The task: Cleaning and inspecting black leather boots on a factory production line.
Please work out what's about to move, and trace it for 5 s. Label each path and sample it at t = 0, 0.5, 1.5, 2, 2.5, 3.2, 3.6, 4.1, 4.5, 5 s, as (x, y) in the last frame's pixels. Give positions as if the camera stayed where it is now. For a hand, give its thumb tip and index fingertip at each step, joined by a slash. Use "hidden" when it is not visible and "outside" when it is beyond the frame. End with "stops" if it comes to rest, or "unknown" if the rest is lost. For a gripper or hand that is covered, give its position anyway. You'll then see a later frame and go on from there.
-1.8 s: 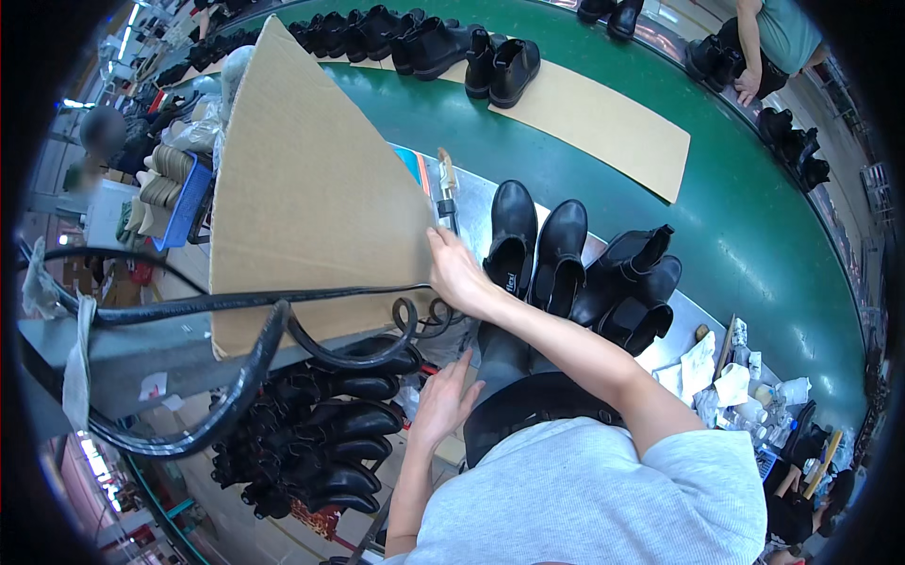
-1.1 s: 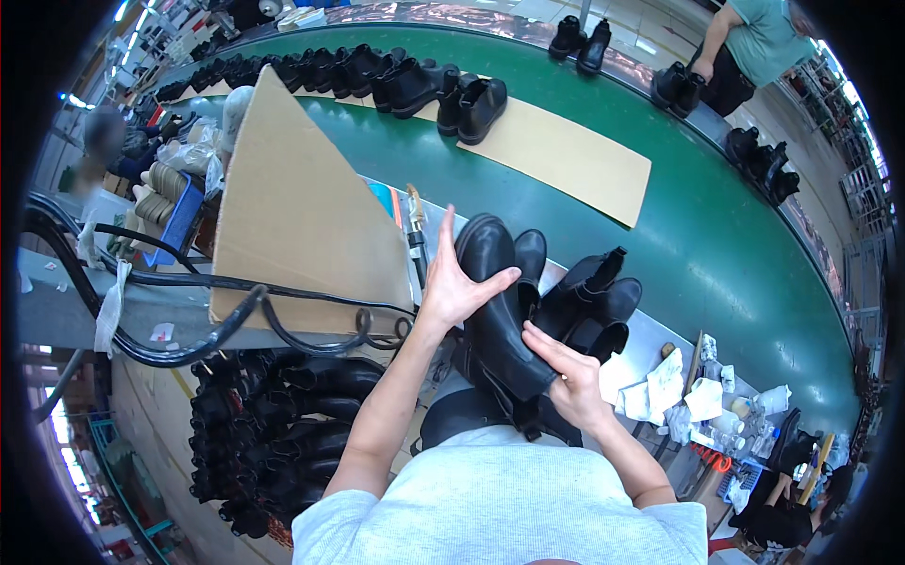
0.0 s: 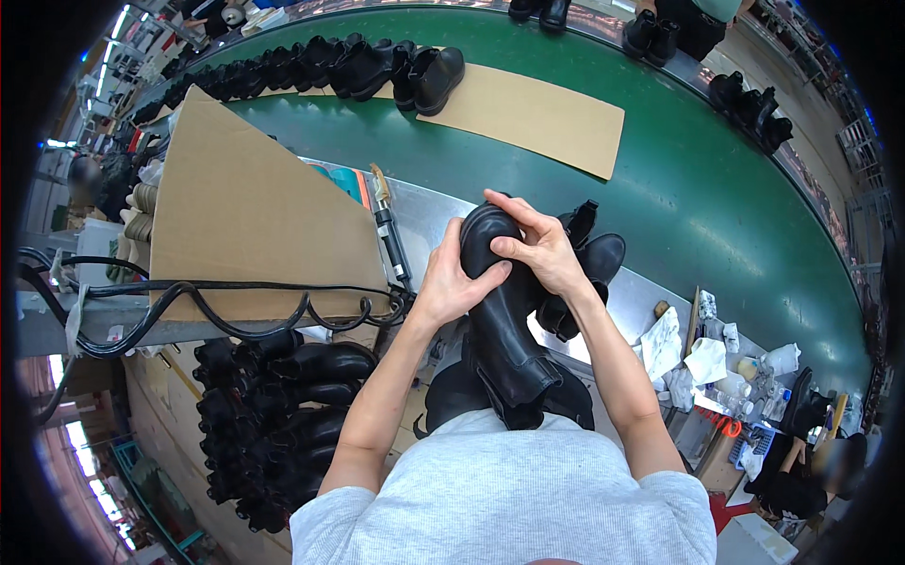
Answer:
black leather ankle boot: (502, 318) (496, 313) (527, 337) (541, 343) (535, 336) (466, 397) (356, 448) (338, 466) (343, 453) (362, 451)
wooden stick: (692, 322) (692, 322) (689, 300) (589, 265) (645, 241) hidden hidden hidden hidden hidden
round shoe polish tin: hidden hidden hidden hidden hidden (290, 331) (313, 293) (294, 347) (282, 392) (302, 397)
round polish tin lid with black label: hidden hidden hidden hidden hidden (289, 330) (312, 292) (293, 347) (281, 393) (300, 398)
left hand: (510, 267)/(485, 231) (459, 212)/(474, 225) (534, 238)/(516, 220) (554, 285)/(522, 244) (545, 275)/(514, 234) (425, 333)/(415, 299) (288, 398)/(313, 396) (285, 409)/(287, 390) (293, 376)/(304, 361) (346, 397)/(330, 360)
right hand: (491, 248)/(486, 196) (493, 233)/(479, 196) (693, 312)/(691, 311) (617, 297)/(612, 266) (655, 263)/(643, 247) (679, 301)/(682, 284) (340, 296)/(333, 279) (319, 351)/(310, 309) (303, 370)/(296, 348) (321, 367)/(310, 362)

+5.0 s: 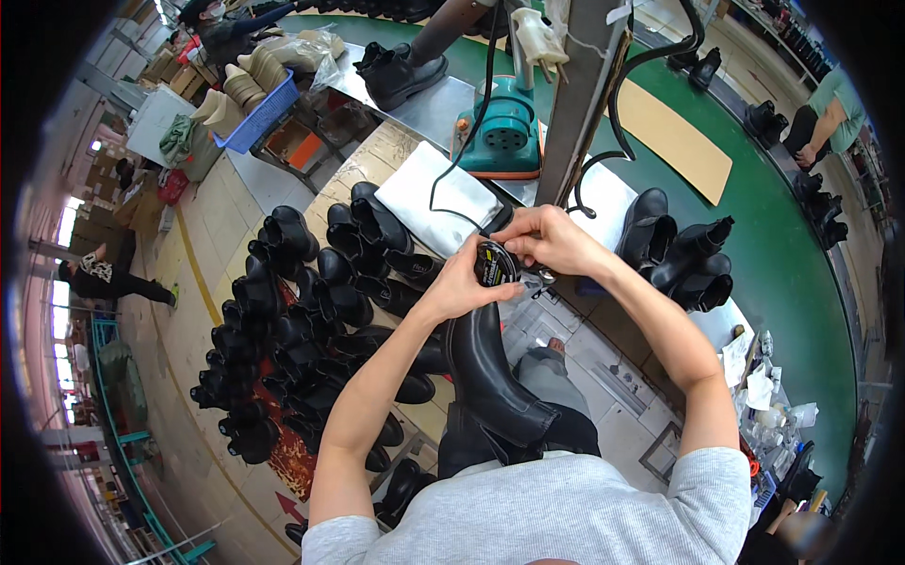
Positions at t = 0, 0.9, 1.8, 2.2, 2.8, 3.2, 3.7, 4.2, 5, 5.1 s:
round shoe polish tin: (495, 264) (521, 254) (516, 241) (515, 241) (517, 246) (513, 246) (515, 243) (521, 254) (492, 259) (493, 256)
round polish tin lid with black label: (492, 264) (490, 244) (481, 244) (483, 244) (486, 248) stops
left hand: (518, 293)/(494, 256) (506, 250)/(510, 236) (473, 232)/(515, 227) (475, 231)/(512, 222) (479, 236)/(517, 228) (475, 237)/(511, 228) (477, 232)/(510, 224) (492, 259)/(512, 231) (509, 261)/(502, 261) (512, 259)/(503, 254)
right hand: (509, 249)/(494, 241) (541, 262)/(531, 224) (555, 266)/(546, 229) (535, 313)/(486, 307) (557, 272)/(541, 229) (541, 317)/(501, 304) (539, 314)/(485, 312) (547, 225)/(531, 217) (499, 230)/(495, 210) (492, 240)/(494, 210)

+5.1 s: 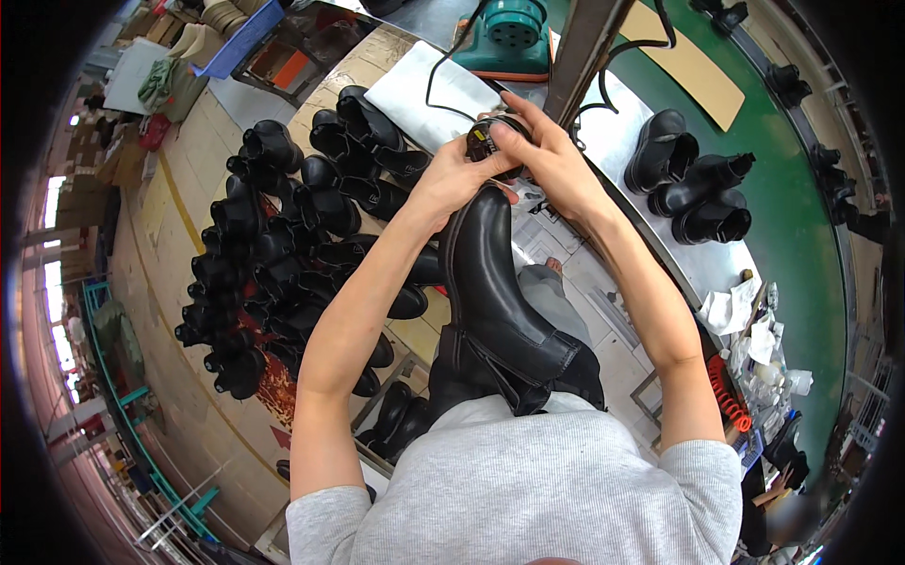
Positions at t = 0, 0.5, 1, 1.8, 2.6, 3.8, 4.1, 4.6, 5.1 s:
black leather ankle boot: (495, 297) (487, 297) (485, 292) (476, 283) (471, 284) (629, 320) (696, 342) (731, 324) (748, 301)
round shoe polish tin: (501, 145) (491, 142) (476, 147) (474, 143) (472, 145) (476, 96) (476, 96) hidden hidden
round polish tin lid with black label: (493, 144) (486, 142) (472, 147) (471, 145) (470, 145) (476, 94) (476, 94) hidden hidden
left hand: (522, 151)/(509, 150) (498, 158)/(493, 161) (495, 161)/(489, 167) (481, 160)/(469, 170) (475, 170)/(468, 170) (621, 150)/(674, 190) (727, 199)/(749, 244) (775, 220)/(777, 269) (791, 210)/(787, 262)
right hand: (500, 128)/(501, 101) (498, 126)/(497, 86) (448, 102)/(463, 93) (459, 105)/(458, 104) (466, 104)/(479, 98) (669, 262)/(648, 240) (725, 299)/(730, 277) (750, 327)/(759, 300) (763, 301)/(779, 270)

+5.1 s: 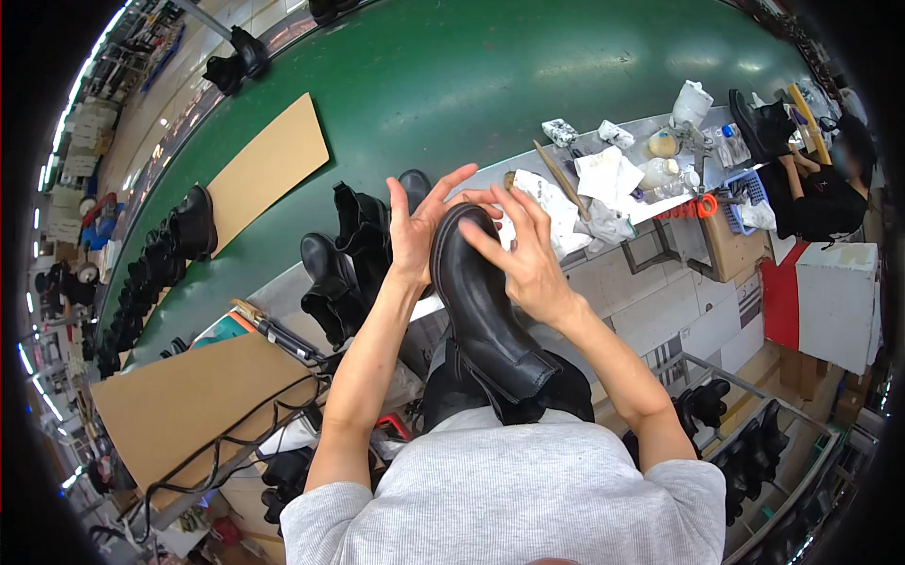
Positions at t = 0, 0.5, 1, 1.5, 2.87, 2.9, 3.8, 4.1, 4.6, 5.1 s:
black leather ankle boot: (484, 314) (454, 298) (495, 278) (509, 271) (480, 159) (481, 156) (470, 218) (444, 241) (423, 236) (439, 203)
black leather ankle boot: (331, 285) (331, 285) (331, 285) (331, 285) (331, 285) (331, 285) (348, 288) (327, 297) (317, 293) (262, 265)
black leather ankle boot: (363, 240) (363, 240) (363, 240) (363, 240) (363, 240) (363, 240) (363, 240) (363, 240) (323, 247) (312, 246)
black leather ankle boot: (412, 191) (412, 191) (412, 191) (412, 191) (412, 191) (412, 191) (412, 191) (389, 255) (364, 256) (354, 248)
stained white cloth: (549, 212) (543, 215) (490, 197) (506, 199) (579, 198) stops
left hand: (384, 180)/(478, 172) (360, 171)/(455, 165) (395, 146)/(487, 147) (404, 132)/(497, 135) (308, 261)/(292, 244) (301, 276)/(287, 261) (331, 291)/(349, 288) (302, 298)/(322, 299) (304, 279)/(296, 296) (228, 274)/(259, 254)
right hand: (510, 253)/(465, 233) (540, 223)/(550, 219) (470, 198)/(470, 175) (495, 193)/(498, 174) (506, 120)/(465, 144) (507, 115)/(465, 139) (481, 185)/(453, 197) (447, 213)/(423, 227) (425, 207)/(404, 226) (452, 161)/(425, 189)

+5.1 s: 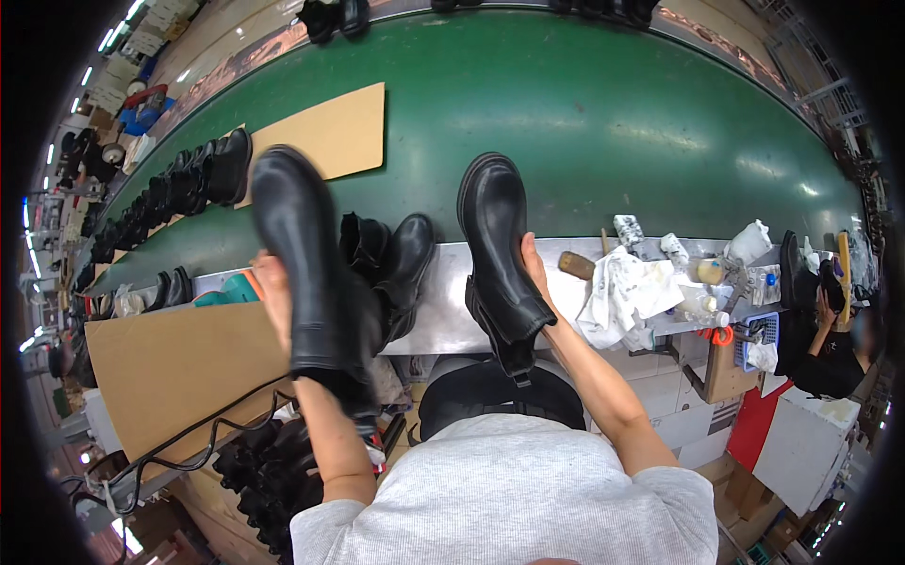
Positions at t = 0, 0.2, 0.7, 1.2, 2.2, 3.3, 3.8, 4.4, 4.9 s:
black leather ankle boot: (501, 266) (541, 261) (580, 273) (559, 297) (551, 302) (541, 322) stops
black leather ankle boot: (314, 282) (436, 272) (472, 274) (478, 329) stops
left hand: (267, 262)/(305, 248) (392, 233)/(437, 220) (492, 253)/(514, 255) (465, 225)/(444, 208) (520, 233)/(480, 179) (540, 245)/(522, 191) (544, 246)/(523, 193) (545, 246)/(531, 205) (543, 245)/(535, 205)
right hand: (530, 232)/(491, 243) (573, 229)/(528, 235) (590, 233)/(549, 241) (585, 258)/(542, 274) (572, 264)/(531, 279) (554, 224)/(550, 211) (555, 227)/(551, 212) (550, 226)/(547, 211) (547, 228)/(542, 215)

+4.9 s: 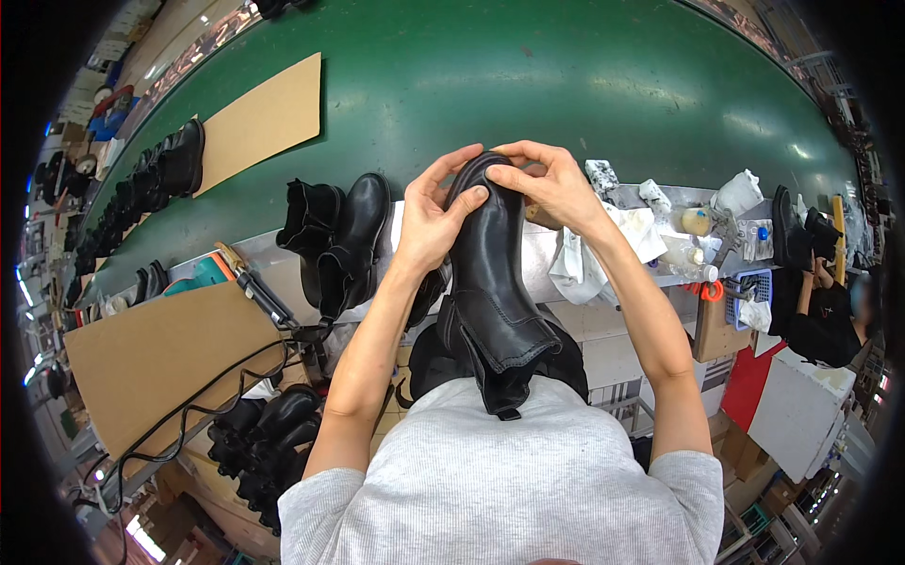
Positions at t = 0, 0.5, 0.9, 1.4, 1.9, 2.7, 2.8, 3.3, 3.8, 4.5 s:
black leather ankle boot: (493, 282) (483, 275) (497, 275) (498, 267) (496, 261) (491, 263) (493, 267) stops
stained white cloth: (577, 264) (592, 245) (539, 249) stops
white folded cloth: (639, 233) (639, 233) (639, 233) (624, 229) (569, 239) (569, 239) (569, 239) (569, 239) hidden hidden
syringe with needle: hidden hidden hidden hidden (610, 209) (592, 158) (571, 158) (546, 173) (545, 224) (529, 213)
small white foam block: (601, 175) (601, 175) (601, 175) (601, 175) (611, 174) (581, 103) (545, 105) (478, 127) (469, 131) (466, 130)
left hand: (490, 192)/(480, 150) (468, 190)/(468, 143) (488, 194)/(494, 148) (490, 186)/(493, 143) (483, 177)/(490, 139) (475, 188)/(494, 123) (479, 192)/(495, 119) (471, 188)/(464, 104) (470, 186)/(458, 112) (480, 184)/(463, 115)
right hand: (495, 174)/(492, 162) (565, 242)/(586, 217) (569, 231)/(580, 210) (621, 235)/(627, 227) (604, 225)/(608, 223) (604, 172)/(597, 156) (579, 171)/(569, 151) (556, 187)/(542, 159) (551, 238)/(544, 205) (541, 227)/(527, 196)

